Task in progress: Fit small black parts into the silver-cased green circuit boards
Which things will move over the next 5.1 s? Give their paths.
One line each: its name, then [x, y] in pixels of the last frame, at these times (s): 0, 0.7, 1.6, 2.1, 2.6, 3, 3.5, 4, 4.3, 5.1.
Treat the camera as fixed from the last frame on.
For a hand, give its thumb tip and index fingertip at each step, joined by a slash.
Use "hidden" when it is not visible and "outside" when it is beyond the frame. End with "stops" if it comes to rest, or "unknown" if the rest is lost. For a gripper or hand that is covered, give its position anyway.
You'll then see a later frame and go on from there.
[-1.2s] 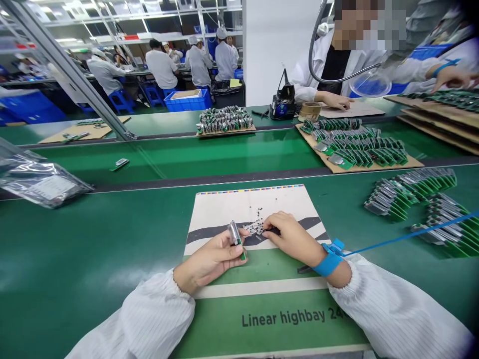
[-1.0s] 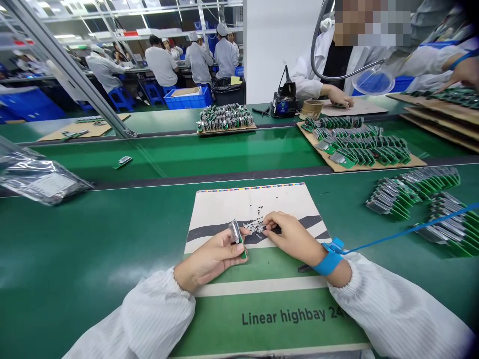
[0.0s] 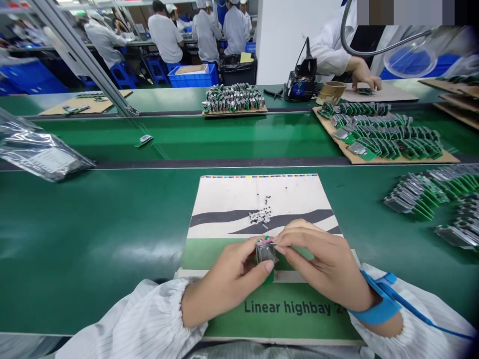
silver-cased green circuit board: [266, 255] [271, 264] [269, 263] [268, 263] [268, 264] [266, 265] [266, 264] [266, 263] [267, 262] [283, 224]
left hand: [275, 262]/[277, 261] [277, 275]/[276, 277] [274, 272]/[272, 279] [272, 273]/[270, 279] [271, 276]/[267, 280] [270, 277]/[273, 274] [268, 272]/[275, 263] [268, 271]/[275, 264] [268, 271]/[273, 262] [264, 225]/[259, 199]
right hand: [285, 246]/[276, 251] [285, 257]/[274, 260] [284, 256]/[273, 261] [285, 258]/[274, 262] [283, 260]/[278, 250] [281, 260]/[280, 252] [279, 259]/[278, 253] [277, 257]/[278, 254] [275, 257]/[278, 255] [294, 230]/[294, 228]

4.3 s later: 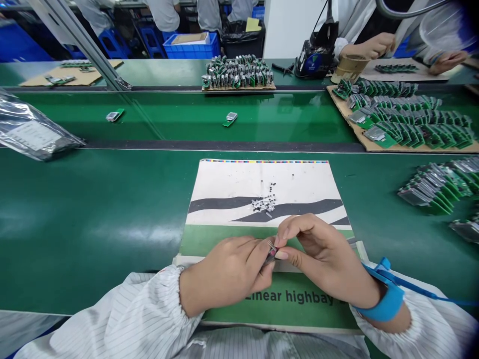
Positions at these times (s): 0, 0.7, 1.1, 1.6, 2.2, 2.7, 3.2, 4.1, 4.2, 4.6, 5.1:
silver-cased green circuit board: [270, 252] [293, 213] [333, 182] [372, 176] [407, 209] stops
silver-cased green circuit board: [230, 119] [230, 119] [240, 106] [247, 98] [230, 187] [240, 205] [242, 207] hidden hidden hidden [221, 148]
silver-cased green circuit board: [115, 116] [115, 116] [115, 116] [115, 116] [115, 116] [115, 116] [115, 116] [196, 114] [199, 114] [199, 119] [234, 173]
left hand: [271, 261]/[276, 252] [268, 214]/[263, 185] [263, 109]/[258, 96] [254, 99]/[251, 98] [230, 182]/[232, 176] [246, 196]/[243, 190] [251, 199]/[247, 191] [200, 104]/[197, 102] [206, 105]/[204, 104] [208, 106]/[207, 109] [242, 152]/[222, 157]
right hand: [280, 248]/[284, 247] [303, 220]/[304, 218] [325, 190]/[325, 184] [362, 182]/[352, 179] [323, 191]/[321, 189] [271, 208]/[268, 209] [277, 207]/[272, 215] [302, 191]/[290, 200] [306, 187]/[299, 193] [321, 183]/[321, 182] [311, 196]/[312, 188]

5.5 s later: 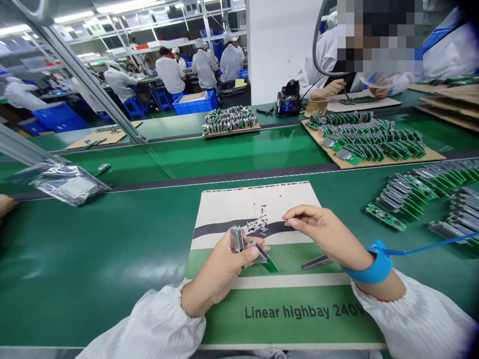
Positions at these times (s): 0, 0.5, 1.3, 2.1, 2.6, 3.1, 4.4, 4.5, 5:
silver-cased green circuit board: [237, 239] [241, 250] [242, 264] [243, 268] [245, 270] [249, 278] [247, 289] [247, 290] [230, 251]
silver-cased green circuit board: [266, 257] [259, 266] [260, 264] [260, 263] [257, 258] [258, 261] [258, 261] [258, 261] [328, 199]
left hand: [263, 245]/[247, 241] [266, 258]/[254, 252] [272, 280]/[254, 262] [272, 280]/[255, 265] [271, 280]/[256, 265] [272, 283]/[254, 276] [263, 279]/[249, 279] [263, 280]/[249, 280] [254, 256]/[239, 251]
right hand: [284, 220]/[282, 220] [281, 234]/[272, 241] [279, 265]/[274, 263] [280, 273]/[268, 269] [278, 262]/[278, 252] [275, 262]/[277, 254] [270, 268]/[266, 260] [270, 268]/[267, 261] [334, 205]/[332, 201]

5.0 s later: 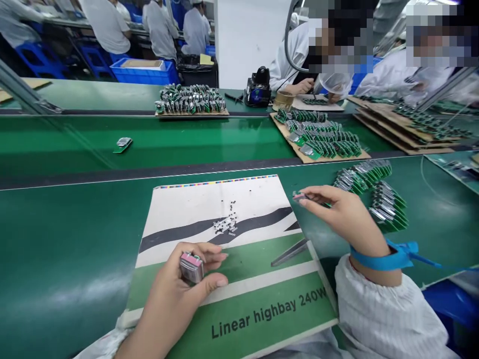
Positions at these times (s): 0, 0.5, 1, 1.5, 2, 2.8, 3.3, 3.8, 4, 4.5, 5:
silver-cased green circuit board: [192, 267] [196, 260] [196, 259] [198, 257] [178, 233] [181, 136] [184, 139] [196, 253] [203, 260] [205, 280] [205, 287]
silver-cased green circuit board: [300, 196] [373, 210] [371, 210] [373, 216] [376, 223] [376, 223] [376, 223] [376, 223] [376, 223] hidden hidden
silver-cased green circuit board: [123, 145] [123, 145] [123, 145] [123, 145] [123, 145] [191, 143] [195, 147] [215, 266] [225, 266] [224, 276] [219, 280]
left hand: [222, 269]/[204, 265] [224, 261]/[205, 261] [224, 259]/[204, 260] [224, 256]/[206, 256] [207, 229]/[190, 223] [190, 133]/[185, 133] [200, 143]/[198, 141] [228, 250]/[215, 246] [232, 259]/[215, 260] [240, 281]/[219, 275] [241, 288]/[216, 285]
right hand: [302, 201]/[299, 197] [369, 213]/[372, 216] [351, 207]/[359, 206] [344, 206]/[347, 203] [288, 215]/[291, 217] [230, 232]/[228, 241] [234, 230]/[230, 242] [241, 238]/[235, 232] [244, 240]/[242, 239] [247, 261]/[237, 266] [249, 267]/[238, 271]

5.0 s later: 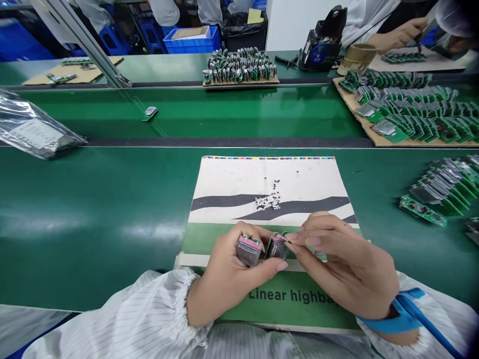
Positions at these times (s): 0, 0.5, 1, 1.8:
right hand: [300, 245]/[298, 245] [301, 245]/[303, 252] [301, 246]/[303, 261] [295, 252]/[312, 239]

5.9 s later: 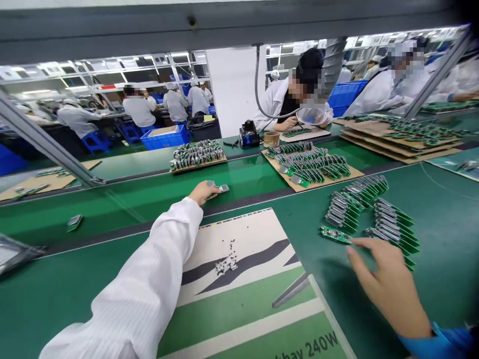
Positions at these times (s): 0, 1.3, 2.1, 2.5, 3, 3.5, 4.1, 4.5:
silver-cased green circuit board: hidden [176, 287] [186, 315] [184, 326] [185, 328] [189, 331] stops
silver-cased green circuit board: hidden [192, 284] [208, 309] [209, 314] [209, 317] [213, 322] stops
right hand: [349, 250]/[348, 245] [225, 247]/[224, 247] [218, 299]/[219, 302] [223, 304]/[214, 311] [224, 302]/[217, 303] [229, 310]/[202, 320] [224, 313]/[204, 318] [223, 313]/[202, 322]

